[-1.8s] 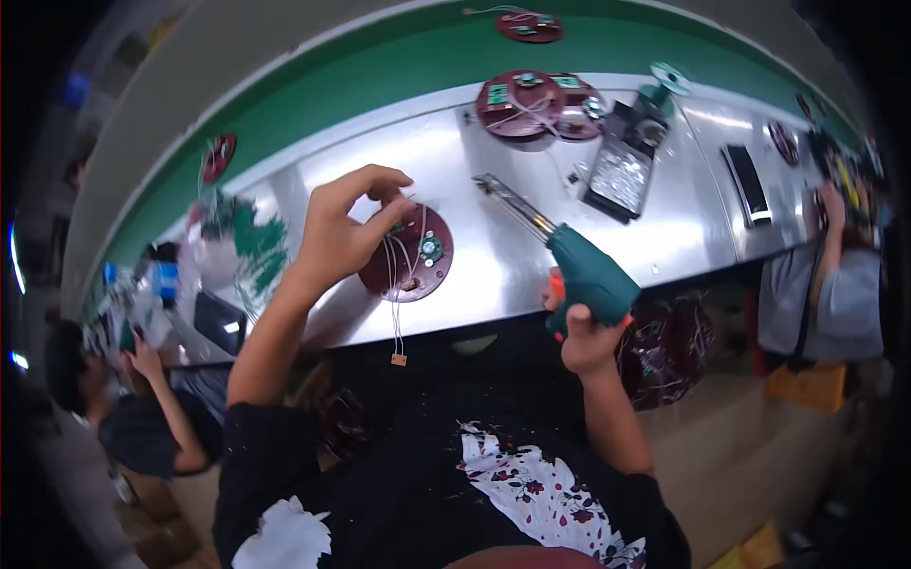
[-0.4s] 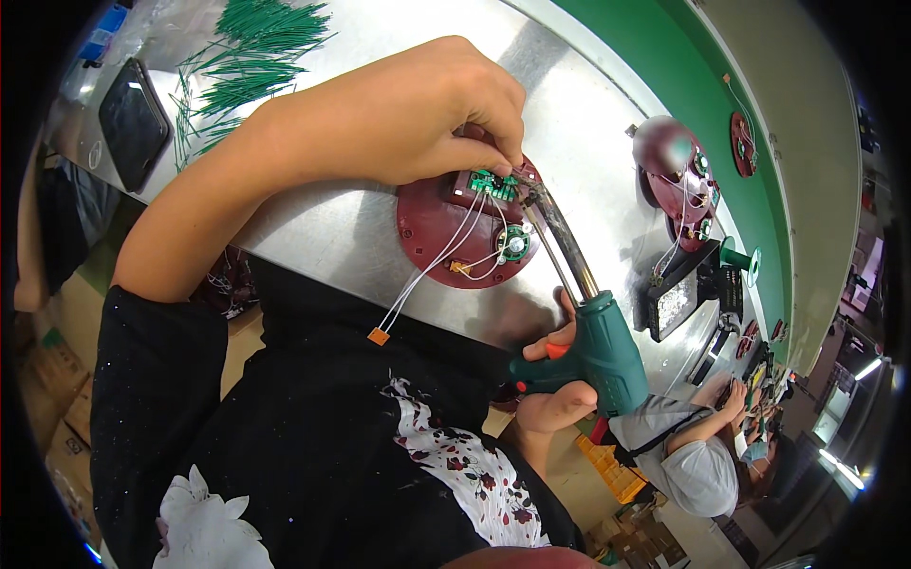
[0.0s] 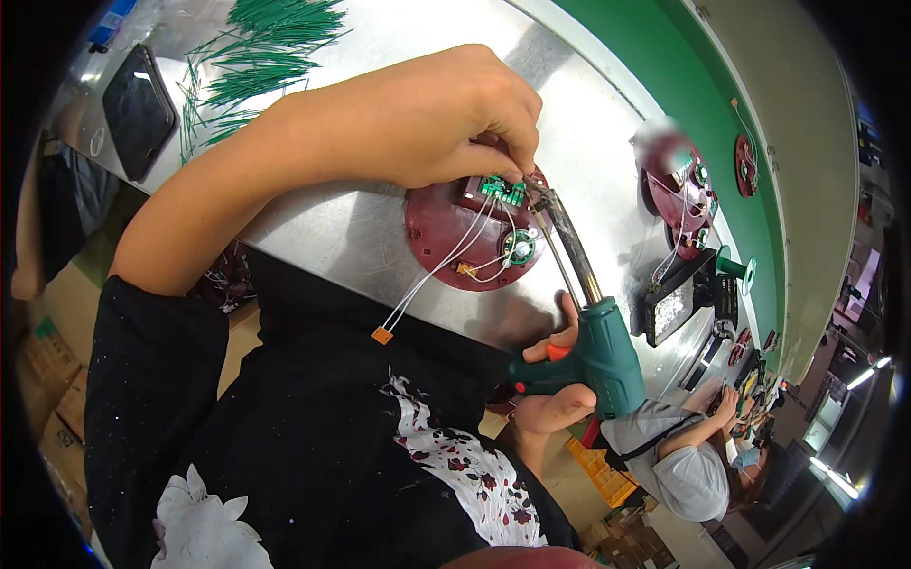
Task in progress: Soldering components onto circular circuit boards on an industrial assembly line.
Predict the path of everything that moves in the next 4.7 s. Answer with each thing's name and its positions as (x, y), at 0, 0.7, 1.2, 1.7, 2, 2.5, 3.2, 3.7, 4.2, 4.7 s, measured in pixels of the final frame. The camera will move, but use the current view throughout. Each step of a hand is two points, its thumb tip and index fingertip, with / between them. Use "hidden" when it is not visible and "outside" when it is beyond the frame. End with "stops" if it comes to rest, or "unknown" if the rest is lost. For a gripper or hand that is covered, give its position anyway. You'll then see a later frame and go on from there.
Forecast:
green soldering gun: (604, 353) (641, 351) (656, 328) (656, 347) (647, 347) (640, 377) (613, 353) (625, 360) (637, 354) (639, 355)
left hand: (514, 170)/(516, 164) (540, 184)/(544, 171) (586, 190)/(589, 182) (542, 192)/(549, 168) (517, 165)/(509, 147) (553, 215)/(542, 207) (528, 202)/(521, 194) (528, 201)/(519, 193) (535, 202)/(523, 195) (520, 279)/(597, 191)
right hand: (596, 401)/(556, 330) (634, 399)/(595, 330) (695, 355)/(659, 298) (661, 387)/(624, 328) (643, 395)/(610, 322) (627, 435)/(605, 328) (605, 402)/(570, 327) (614, 409)/(576, 325) (633, 403)/(591, 324) (632, 402)/(600, 324)

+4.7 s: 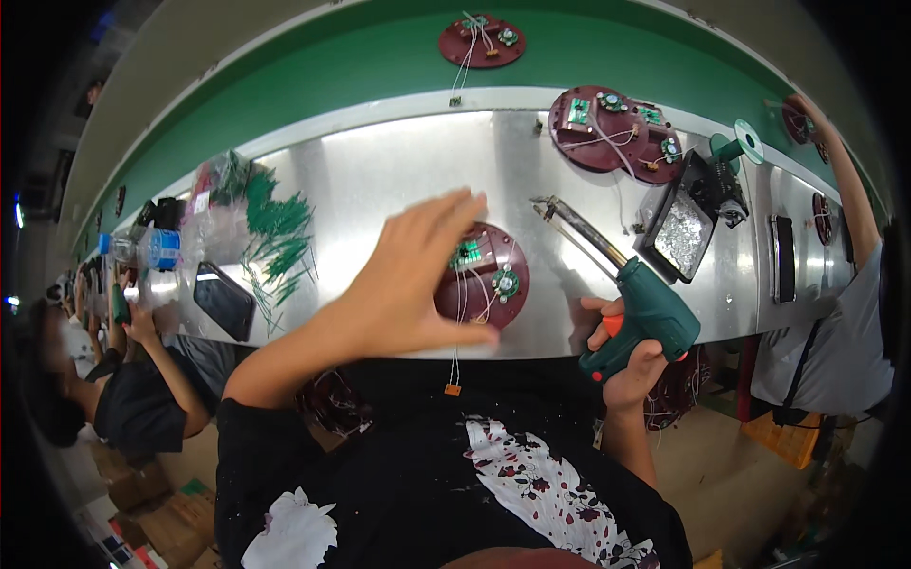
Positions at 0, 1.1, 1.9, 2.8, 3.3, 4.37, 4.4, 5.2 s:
green soldering gun: (653, 304) (681, 284) (669, 282) (677, 280) (662, 289) (617, 349) (616, 352) (595, 365)
maroon circuit disc: (481, 41) (518, 64) (459, 300) stops
left hand: (485, 302)/(485, 212) (547, 94)/(500, 39) (326, 245)/(309, 220) (329, 214)/(321, 214) (411, 209)/(405, 204) (445, 265)/(436, 258) stops
right hand: (659, 352)/(611, 300) (682, 307)/(645, 277) (679, 319)/(631, 277) (687, 314)/(637, 278) (665, 331)/(627, 283) (607, 399)/(587, 328) (604, 403)/(581, 333) (571, 398)/(561, 357)

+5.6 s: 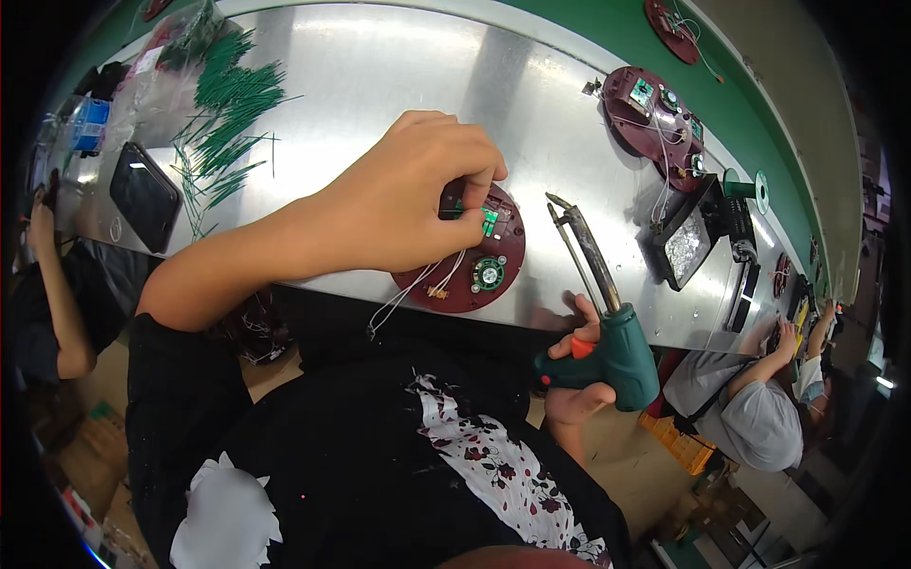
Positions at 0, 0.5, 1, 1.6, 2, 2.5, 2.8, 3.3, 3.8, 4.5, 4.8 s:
green soldering gun: (625, 351) (629, 350) (639, 347) (642, 360) (609, 358) (605, 355) (616, 358) hidden hidden (670, 303) (670, 304)
maroon circuit disc: (461, 249) (461, 249) (461, 249) (461, 249) (461, 249) (461, 249) (461, 249) (461, 249) (461, 249) (493, 64) (696, 22)
maroon circuit disc: (157, 6) (157, 6) (157, 6) (157, 6) (157, 6) (157, 6) (157, 6) (157, 6) (157, 6) (157, 6) (204, 51)
left hand: (465, 214)/(456, 202) (474, 208)/(447, 195) (490, 196)/(485, 187) (500, 230)/(487, 223) (491, 225)/(478, 218) (486, 225)/(474, 222) (488, 224)/(478, 219) (528, 244)/(513, 232) (512, 217)/(497, 211) outside outside
right hand: (612, 403)/(579, 320) (618, 398)/(582, 321) (630, 401)/(588, 322) (627, 422)/(601, 323) (603, 397)/(560, 344) (593, 387)/(558, 344) (606, 393)/(562, 343) (582, 250)/(552, 219) (579, 186)/(535, 165) (643, 322)/(626, 283) (600, 268)/(563, 222)

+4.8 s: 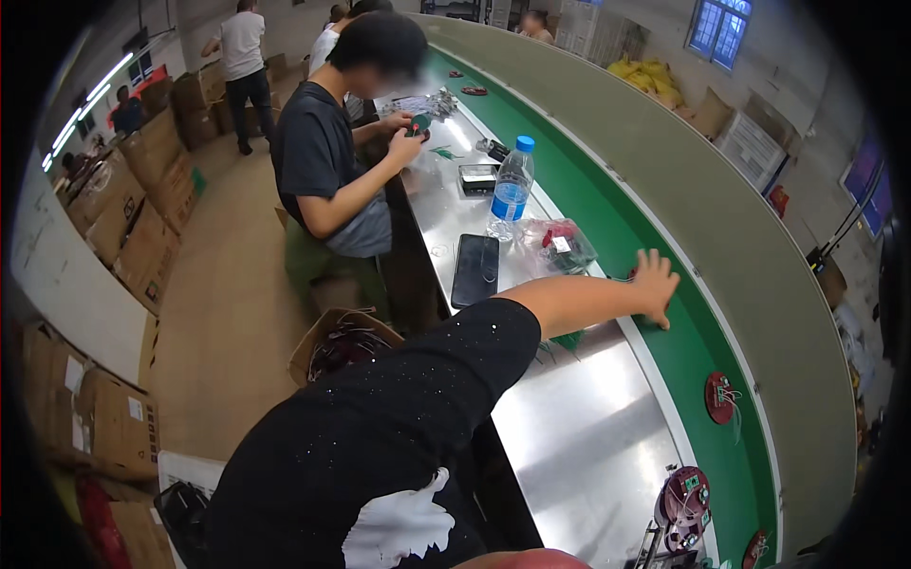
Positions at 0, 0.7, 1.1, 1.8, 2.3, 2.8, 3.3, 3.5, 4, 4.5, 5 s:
green soldering gun: outside outside outside outside outside (602, 564) (595, 558) (594, 558) (598, 562) outside outside
maroon circuit disc: (623, 309) (573, 444) (584, 470) stops
left hand: (671, 310)/(671, 276) (558, 484)/(592, 441) (544, 350)/(551, 336) (566, 344)/(565, 338) (624, 448)/(626, 445) (606, 451)/(607, 449) stops
right hand: (609, 541)/(602, 516) outside/(606, 568) outside outside outside outside/(587, 550) (573, 563)/(580, 544) (572, 563)/(579, 545) outside/(586, 547) outside/(595, 552) outside/(592, 558)

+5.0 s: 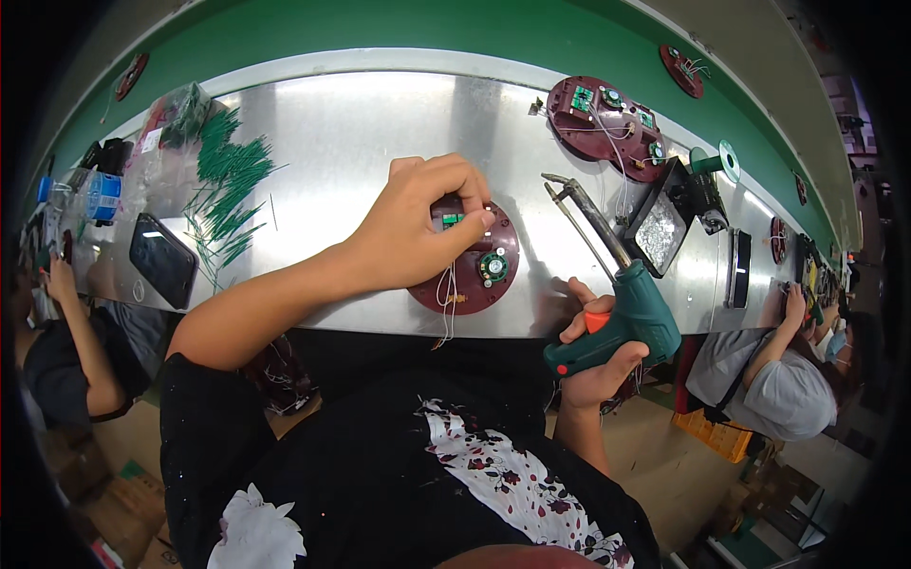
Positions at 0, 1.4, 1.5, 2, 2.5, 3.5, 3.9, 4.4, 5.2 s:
green soldering gun: (642, 307) (603, 317) (603, 317) (598, 320) (613, 318) (677, 374) (627, 362) (634, 367) (671, 392)
maroon circuit disc: (461, 256) (461, 256) (461, 256) (461, 256) (461, 256) (461, 256) (461, 256) (378, 156) outside
maroon circuit disc: (587, 114) (587, 114) (587, 114) (587, 114) (587, 114) (587, 114) (587, 114) (587, 114) (600, 132)
left hand: (481, 222)/(466, 219) (475, 229)/(458, 228) (478, 228)/(459, 229) (469, 226)/(452, 226) (471, 227)/(455, 226) (464, 217)/(445, 216) (415, 194)/(408, 191) (354, 75)/(351, 77) (582, 163)/(603, 85)
right hand: (650, 354)/(591, 297) (594, 360)/(568, 309) (594, 361)/(570, 304) (585, 362)/(567, 303) (605, 367)/(580, 301) (650, 360)/(650, 342) (608, 358)/(636, 349) (614, 366)/(635, 352) (653, 389)/(650, 357)

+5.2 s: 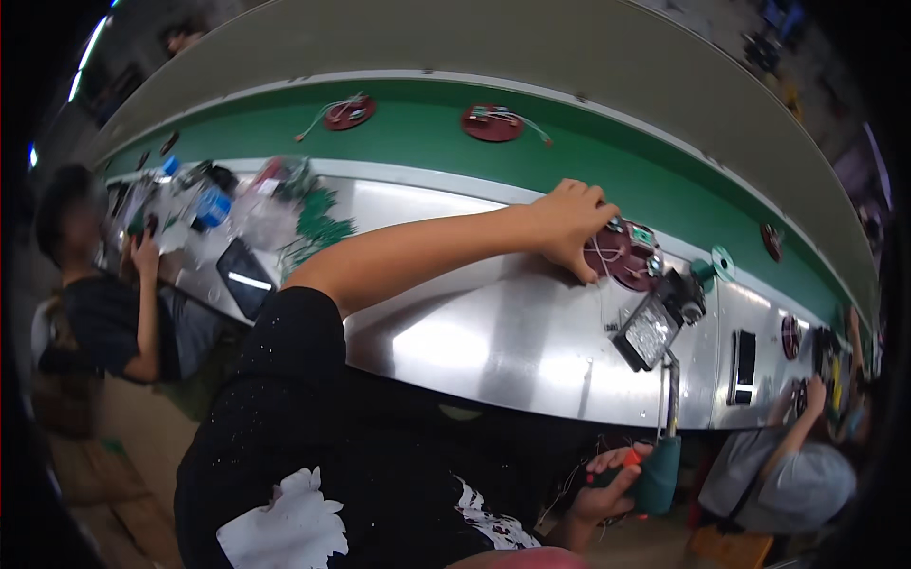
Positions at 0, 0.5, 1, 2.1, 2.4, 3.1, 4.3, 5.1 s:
green soldering gun: (658, 474) (659, 413) (624, 379) (608, 425) (595, 430) (575, 430) stops
maroon circuit disc: (604, 248) (446, 340) (460, 337) stops
left hand: (589, 275)/(611, 209) (436, 360)/(476, 326) (349, 271)/(342, 269) (484, 308)/(480, 302) (482, 322)/(477, 311) (483, 324)/(470, 318) (480, 326)/(471, 320) unknown
right hand: (638, 468)/(640, 443) (633, 415)/(627, 389) (599, 386)/(591, 367) (580, 440)/(583, 406) (568, 451)/(562, 415) (543, 434)/(540, 427) (536, 438)/(536, 426) (532, 438)/(538, 427)

